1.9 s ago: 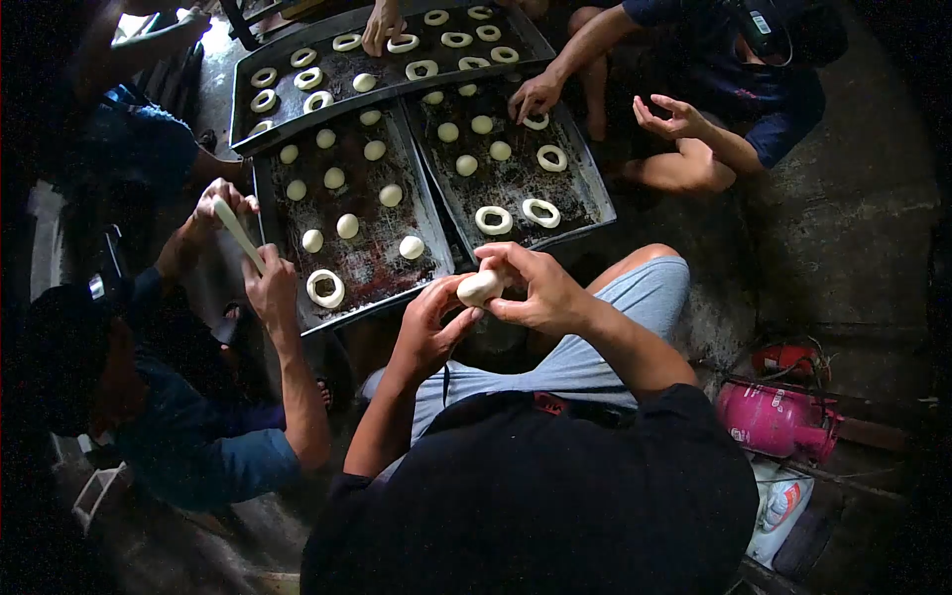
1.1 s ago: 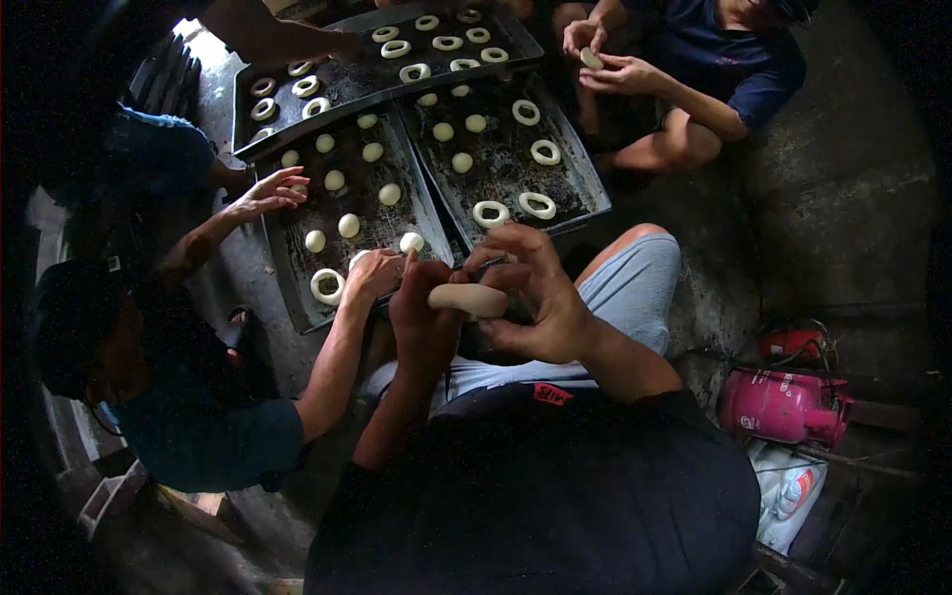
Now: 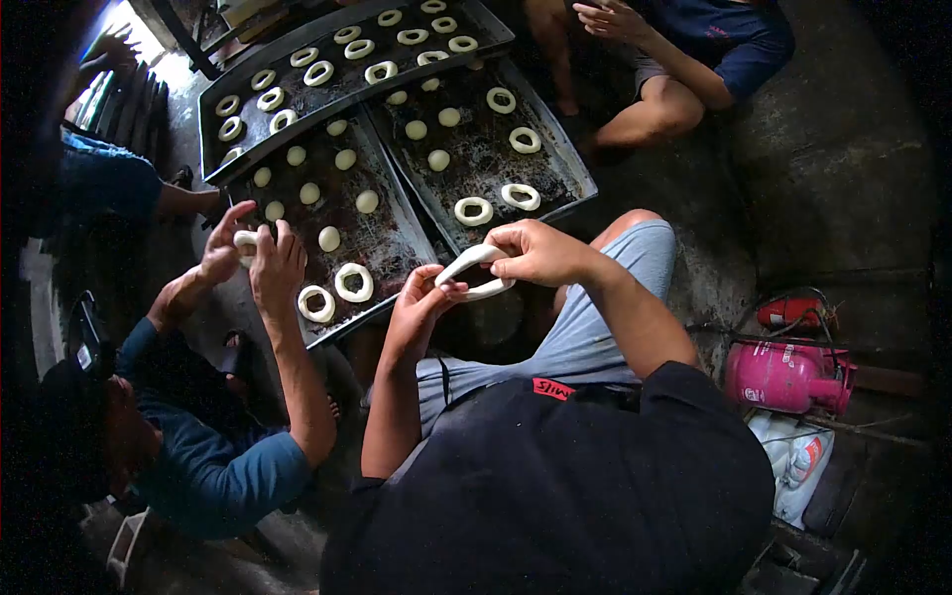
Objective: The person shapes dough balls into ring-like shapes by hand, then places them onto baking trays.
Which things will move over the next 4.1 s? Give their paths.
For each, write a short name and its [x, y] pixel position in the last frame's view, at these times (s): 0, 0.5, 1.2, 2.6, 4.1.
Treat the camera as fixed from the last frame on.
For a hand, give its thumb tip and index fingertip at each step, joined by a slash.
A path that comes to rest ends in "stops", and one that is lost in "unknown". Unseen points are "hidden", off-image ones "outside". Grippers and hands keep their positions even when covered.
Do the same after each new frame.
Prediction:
dough piece: [476, 272] [548, 171] stops
dough ring: [521, 196] [521, 196] [479, 212] [507, 194] [511, 196]
dough piece: [439, 159] [439, 159] [439, 159] [439, 159] [435, 284]
left hand: [447, 288]/[444, 274] [443, 306]/[439, 291] [470, 252]/[437, 222] [458, 255]/[442, 232] [436, 281]/[423, 271]
right hand: [496, 270]/[490, 264] [552, 170]/[549, 168] [492, 217]/[492, 208] [514, 187]/[514, 190] [451, 308]/[443, 279]

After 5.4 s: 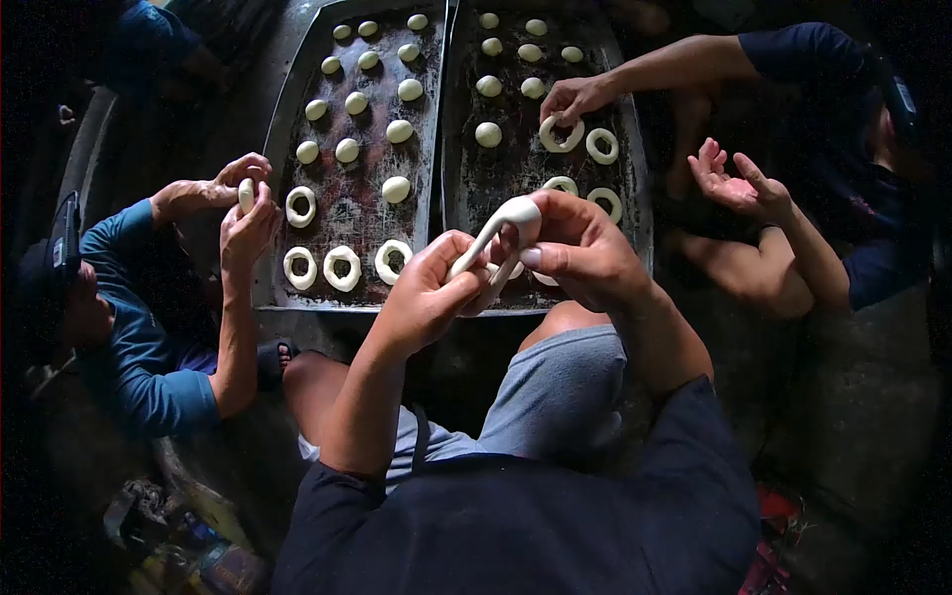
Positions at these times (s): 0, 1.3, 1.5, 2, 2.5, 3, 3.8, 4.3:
dough piece: [495, 250] [489, 198] stops
dough piece: [488, 134] [488, 134] [482, 137] [486, 214] [504, 230] [508, 225] [494, 228] [483, 126]
left hand: [471, 268]/[475, 254] [462, 204]/[452, 175] [440, 203]/[429, 176] [486, 235]/[480, 192] [499, 234]/[493, 213] [497, 240]/[502, 205] [457, 209]/[451, 184] [466, 233]/[456, 207]
right hand: [526, 263]/[510, 240] [507, 146]/[511, 142] [480, 140]/[492, 133] [500, 234]/[489, 210] [507, 249]/[503, 229] [538, 230]/[513, 214] [534, 240]/[516, 221] [489, 123]/[486, 123]

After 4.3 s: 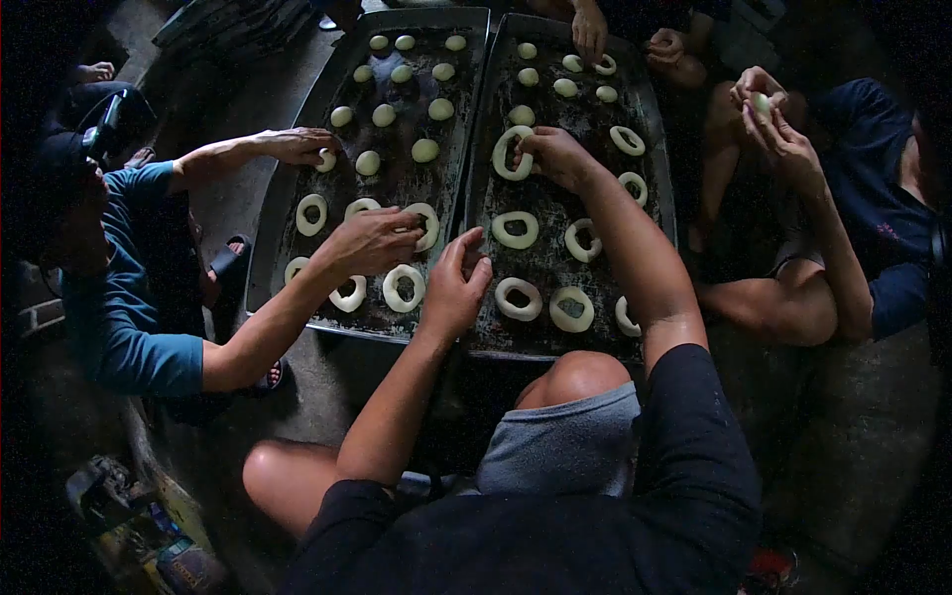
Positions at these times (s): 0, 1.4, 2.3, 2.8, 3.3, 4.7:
dough piece: [521, 116] [492, 268] [491, 274] [495, 310] [549, 192] hidden
dough piece: [528, 76] [528, 76] [528, 76] [528, 76] [528, 76] [517, 97]
left hand: [486, 260]/[478, 233] [490, 297]/[482, 258] [467, 269]/[475, 250] [472, 292]/[475, 278] [469, 258]/[452, 215] [465, 265]/[447, 223]
right hand: [520, 151]/[516, 151] [510, 291]/[505, 259] [522, 290]/[503, 268] [537, 321]/[504, 295] [547, 193]/[544, 187] [518, 106]/[525, 94]

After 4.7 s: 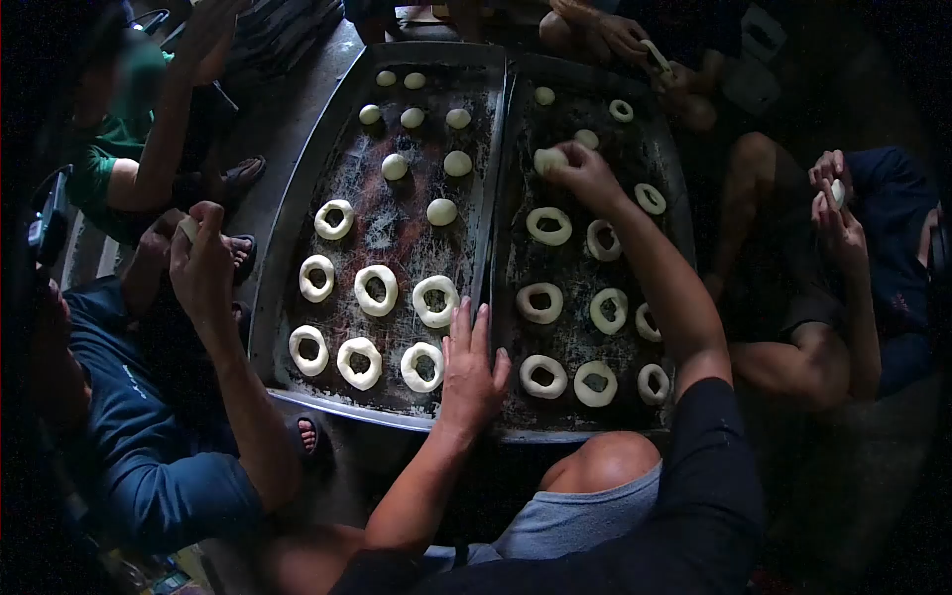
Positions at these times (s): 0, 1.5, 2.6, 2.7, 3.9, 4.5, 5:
dough piece: [549, 161] [532, 523] [569, 414] [603, 352] [550, 127] stops
dough piece: [458, 164] [458, 164] [458, 164] [458, 164] [457, 164] [441, 170] [483, 340]
left hand: [495, 354]/[477, 309] [533, 474]/[517, 437] [505, 366]/[503, 348] [537, 377]/[518, 323] [506, 362]/[488, 316] [505, 367]/[486, 326] [468, 378]/[465, 330]
right hand: [549, 170]/[554, 154] [549, 489]/[550, 449] [616, 418]/[593, 397] [606, 346]/[594, 330] [468, 153]/[462, 138] [436, 175]/[445, 157] [500, 371]/[478, 317]

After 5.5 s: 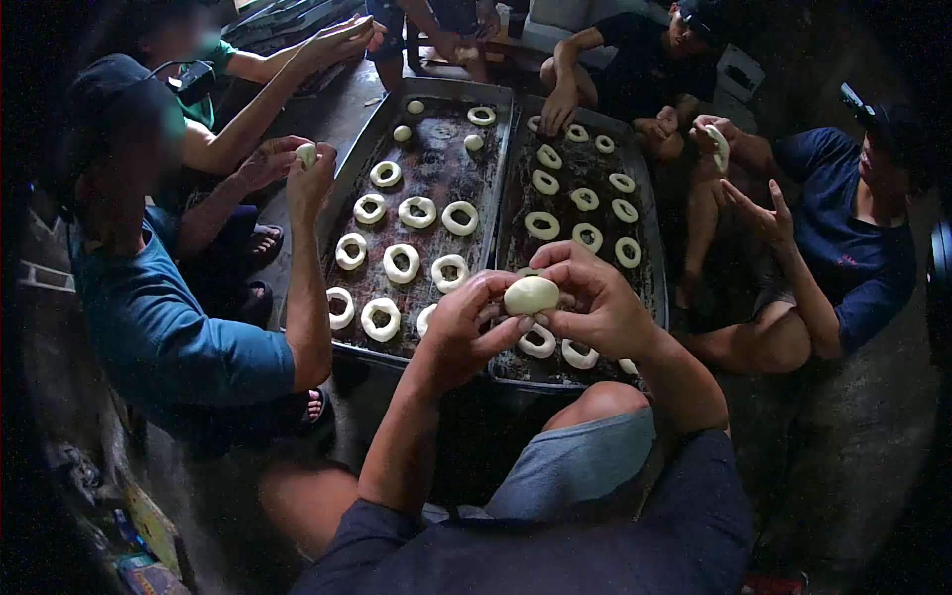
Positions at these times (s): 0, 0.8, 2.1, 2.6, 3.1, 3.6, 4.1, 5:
dough piece: [531, 296] [527, 289] [498, 218] [462, 180] stops
left hand: [525, 323]/[522, 289] [518, 304]/[515, 288] [490, 309]/[472, 275] [508, 326]/[486, 282] [509, 323]/[484, 278] [507, 312]/[483, 268] stops
right hand: [544, 320]/[536, 288] [547, 316]/[547, 259] [498, 212]/[497, 210] [464, 192]/[468, 186] [532, 288]/[520, 271] [661, 327]/[682, 304] [655, 338]/[675, 317] [659, 341]/[675, 320]

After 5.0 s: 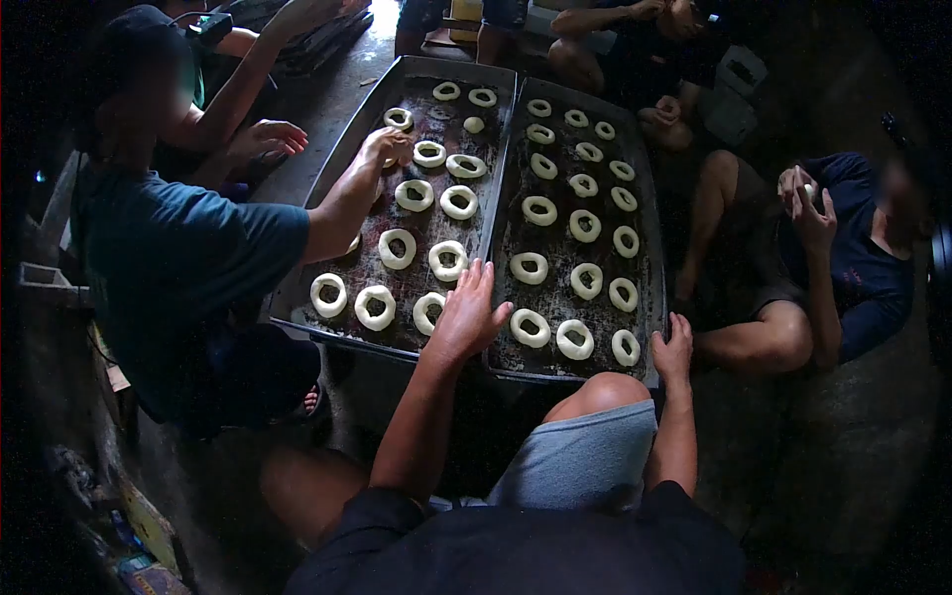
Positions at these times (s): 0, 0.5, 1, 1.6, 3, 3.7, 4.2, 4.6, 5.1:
dark metal baking tray: [580, 223] [580, 223] [580, 223] [580, 223] [582, 228] [585, 226] [609, 238] stops
right hand: [657, 333]/[673, 313] [652, 328]/[666, 304] [650, 330]/[662, 307] [652, 332]/[664, 308] [671, 348]/[666, 348] [655, 357]/[661, 328] [646, 353]/[654, 327] [669, 339]/[671, 329] [691, 352]/[691, 324]

